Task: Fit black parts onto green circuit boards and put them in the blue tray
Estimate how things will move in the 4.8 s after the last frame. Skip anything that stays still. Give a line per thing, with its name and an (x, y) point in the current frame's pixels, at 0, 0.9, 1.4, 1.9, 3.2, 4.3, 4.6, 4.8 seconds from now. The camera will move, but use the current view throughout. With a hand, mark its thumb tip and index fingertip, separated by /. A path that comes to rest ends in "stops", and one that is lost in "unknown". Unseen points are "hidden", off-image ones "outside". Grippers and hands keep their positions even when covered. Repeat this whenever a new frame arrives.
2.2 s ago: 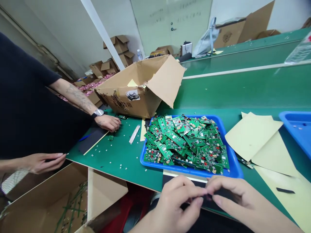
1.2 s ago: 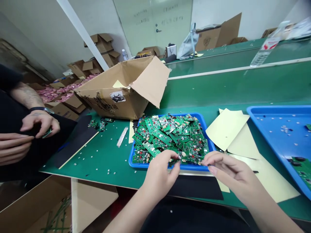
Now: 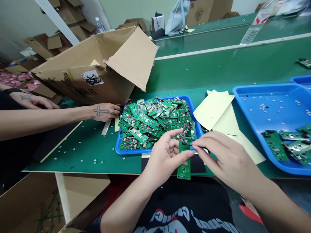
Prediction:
green circuit board: (184, 161) (189, 157) (188, 158) (184, 159) (192, 140) (185, 146) (184, 149) (185, 146)
black foam strip: (191, 145) (190, 141) (188, 141) (188, 142) (197, 134) (188, 147) (187, 149) (186, 149)
left hand: (195, 152)/(186, 133) (188, 146)/(192, 137) (185, 144)/(191, 138) (186, 146)/(190, 133) (190, 151)/(192, 139) (184, 148)/(184, 144) (185, 151)/(184, 147) (186, 152)/(185, 147)
right hand: (197, 146)/(194, 152) (197, 146)/(195, 153) (195, 145)/(196, 156) (203, 146)/(192, 144) (190, 155)/(185, 138) (191, 150)/(190, 153) (190, 151)/(191, 156) (191, 151)/(191, 156)

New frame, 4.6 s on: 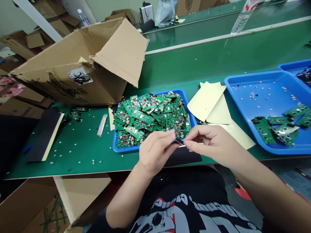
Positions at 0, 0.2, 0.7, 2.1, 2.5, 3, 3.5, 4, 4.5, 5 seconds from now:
green circuit board: (178, 141) (179, 138) (179, 140) (180, 139) (178, 139) (180, 140) (180, 142) (180, 139) (218, 137) (253, 135)
left hand: (179, 143)/(177, 139) (180, 144)/(179, 139) (184, 152)/(183, 139) (184, 147)/(185, 133) (179, 145)/(175, 133) (180, 143)/(176, 137) (184, 148)/(179, 137) (181, 141)/(188, 130) (197, 136)/(205, 132) (255, 122)/(256, 119)
right hand: (184, 143)/(185, 147) (185, 142)/(185, 148) (186, 141)/(182, 146) (189, 141)/(185, 144) (197, 144)/(186, 140) (185, 145)/(186, 150) (186, 143)/(185, 149) (188, 139)/(186, 144) (207, 129)/(205, 134) (276, 137)/(271, 130)

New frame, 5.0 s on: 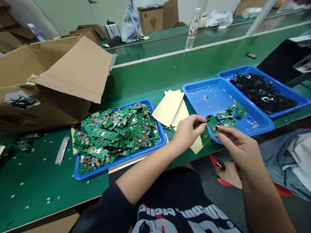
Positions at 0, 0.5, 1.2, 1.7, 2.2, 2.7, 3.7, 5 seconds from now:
green circuit board: (205, 135) (215, 130) stops
black foam strip: hidden (199, 138) hidden hidden (188, 138) stops
black foam sheet on yellow backing: (138, 168) (138, 168) (138, 168) (138, 168) (140, 175) (139, 186) (140, 184) (145, 170)
left hand: (203, 124)/(204, 122) (205, 110)/(207, 106) (186, 144)/(187, 139) (190, 144)/(187, 144) (127, 206)/(122, 223) (123, 196)/(121, 197) (117, 191)/(116, 180) (147, 184)/(146, 167)
right hand: (218, 135)/(216, 129) (202, 144)/(198, 139) (191, 140)/(186, 135) (191, 138)/(191, 125) (146, 184)/(137, 177) (140, 190)/(132, 185) (152, 162)/(150, 164) unknown

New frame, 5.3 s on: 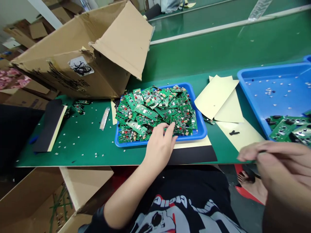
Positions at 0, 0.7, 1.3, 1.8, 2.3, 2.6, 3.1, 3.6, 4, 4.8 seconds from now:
black foam strip: hidden (209, 138) (208, 140) (201, 141) (206, 149) (204, 150) (203, 151) (226, 166) (214, 156) (209, 154)
green circuit board: hidden (190, 148) (196, 157) (206, 170) (205, 168) (206, 169) (204, 169) (211, 184) (206, 178) (204, 177)
left hand: (174, 138)/(175, 128) (183, 155)/(187, 145) (193, 150)/(188, 134) (206, 163)/(201, 142) (207, 160)/(202, 147) (206, 159)/(204, 147) (203, 158)/(202, 151) (212, 167)/(213, 161) (205, 161)/(209, 156) (212, 166)/(206, 152)

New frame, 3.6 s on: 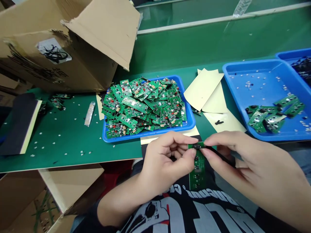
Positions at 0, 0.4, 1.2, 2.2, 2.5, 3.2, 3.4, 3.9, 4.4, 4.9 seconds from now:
black foam strip: (210, 149) (200, 141) (195, 140) (199, 142) (202, 139) (209, 140) (201, 135) (191, 144) (187, 146) (183, 144)
green circuit board: (197, 168) (192, 163) (191, 162) (211, 163) (194, 148) (189, 145) (186, 142) (185, 143) (178, 143) (180, 142)
left hand: (197, 152)/(199, 146) (192, 147)/(195, 142) (198, 151)/(193, 139) (210, 159)/(198, 146) (206, 164)/(194, 144) (182, 140)/(188, 142) (178, 139)/(186, 142) (175, 146)/(180, 151) (171, 145)/(173, 149) (174, 144)/(181, 147)
right hand: (210, 148)/(205, 150) (210, 141)/(197, 140) (198, 132)/(190, 134) (200, 133)/(189, 136) (210, 138)/(196, 140) (197, 143)/(186, 140) (194, 142)/(190, 147) (192, 139)/(193, 150) (188, 148)/(192, 158) (186, 144)/(189, 151)

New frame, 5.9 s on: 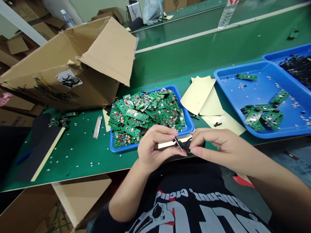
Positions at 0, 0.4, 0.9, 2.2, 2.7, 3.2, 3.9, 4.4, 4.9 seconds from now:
black foam strip: (187, 144) (195, 137) (206, 115) (207, 115) (201, 108) (200, 130) (186, 142) (186, 143) (199, 137)
left hand: (188, 157)/(175, 142) (190, 157)/(181, 140) (181, 152)/(186, 155) (178, 142)/(190, 137) (188, 149)/(197, 145) (179, 147)/(189, 143) (173, 148)/(183, 143) (180, 145)/(179, 141) (184, 148)/(181, 137)
right hand: (191, 151)/(192, 158) (188, 139)/(189, 146) (197, 137)/(188, 144) (193, 132)/(189, 137) (195, 141)/(184, 144) (203, 135)/(188, 131) (186, 146)/(180, 143) (190, 144)/(190, 150) (188, 144)/(186, 148)

